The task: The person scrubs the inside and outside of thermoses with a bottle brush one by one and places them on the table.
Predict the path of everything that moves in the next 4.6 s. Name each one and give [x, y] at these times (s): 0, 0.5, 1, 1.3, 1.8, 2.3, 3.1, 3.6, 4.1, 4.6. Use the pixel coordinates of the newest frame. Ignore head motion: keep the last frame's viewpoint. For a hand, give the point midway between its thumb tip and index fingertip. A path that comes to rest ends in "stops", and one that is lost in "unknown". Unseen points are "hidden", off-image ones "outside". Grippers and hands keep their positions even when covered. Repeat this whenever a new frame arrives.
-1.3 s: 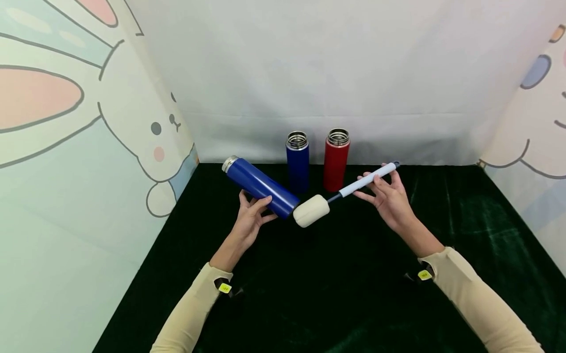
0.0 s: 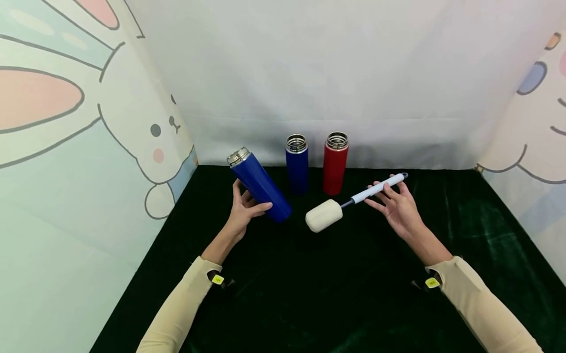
blue thermos: [260, 185] [257, 173] [254, 167] [256, 163] stops
bottle brush with white sponge head: [356, 200] [362, 201] [363, 204] [366, 206] [369, 207] [373, 207] [382, 212] [389, 219] [392, 222] hidden
left hand: [254, 188] [252, 176] [250, 168] [252, 165] [254, 166] [257, 166] [245, 182] [244, 190] [247, 199] unknown

